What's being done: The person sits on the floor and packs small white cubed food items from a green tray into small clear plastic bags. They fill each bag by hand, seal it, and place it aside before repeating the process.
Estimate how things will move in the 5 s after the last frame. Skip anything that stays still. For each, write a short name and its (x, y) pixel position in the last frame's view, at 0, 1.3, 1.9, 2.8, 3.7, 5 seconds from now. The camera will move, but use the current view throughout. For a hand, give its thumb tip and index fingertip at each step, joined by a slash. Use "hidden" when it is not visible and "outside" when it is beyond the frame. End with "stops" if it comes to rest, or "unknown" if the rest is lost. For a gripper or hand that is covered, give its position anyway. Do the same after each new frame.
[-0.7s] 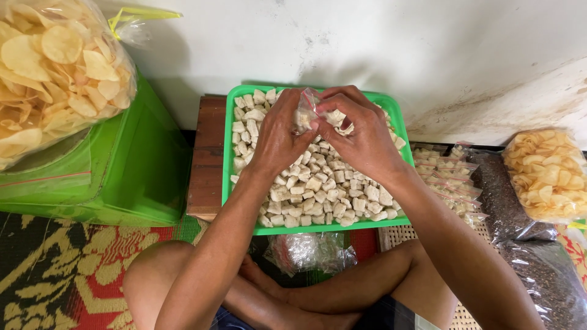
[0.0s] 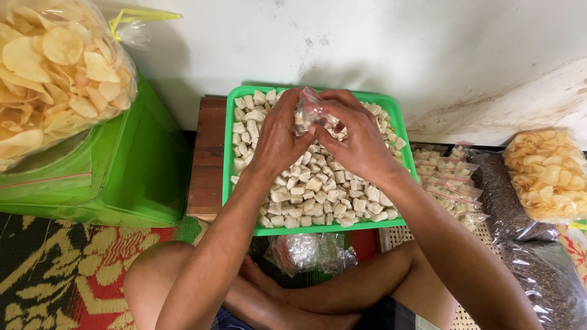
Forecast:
small clear zip bag: (309, 112) (301, 104) (299, 106) (304, 109) (306, 109) (326, 103)
left hand: (315, 128)/(314, 95) (309, 114)/(297, 99) (313, 112)/(304, 87) (317, 116)/(308, 90) (316, 125)/(308, 87) (332, 127)/(321, 103)
right hand: (312, 128)/(312, 118) (318, 154)/(315, 145) (315, 155)/(315, 147) (327, 102)/(332, 96) (308, 121)/(306, 110) (348, 91)/(347, 86)

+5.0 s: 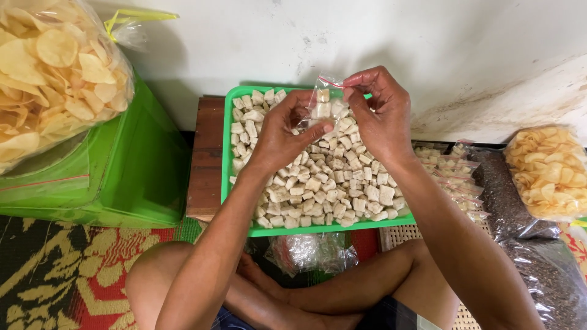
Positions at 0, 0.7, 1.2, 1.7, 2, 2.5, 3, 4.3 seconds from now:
small clear zip bag: (325, 103) (310, 109) (302, 106) (300, 103) (304, 105) (309, 111) (309, 113) (317, 118)
white food cube: hidden hidden hidden hidden (341, 116) (321, 105) hidden hidden
left hand: (331, 126)/(320, 103) (326, 122)/(314, 97) (304, 116)/(295, 92) (306, 114)/(297, 92) (309, 115)/(303, 95) (315, 124)/(308, 99) (317, 126)/(311, 97) (316, 103)/(311, 96)
right hand: (347, 90)/(346, 85) (325, 110)/(332, 106) (325, 112)/(321, 104) (332, 172)/(331, 167) (345, 125)/(344, 116) (329, 107)/(325, 101) (328, 112)/(325, 110) (333, 105)/(332, 99)

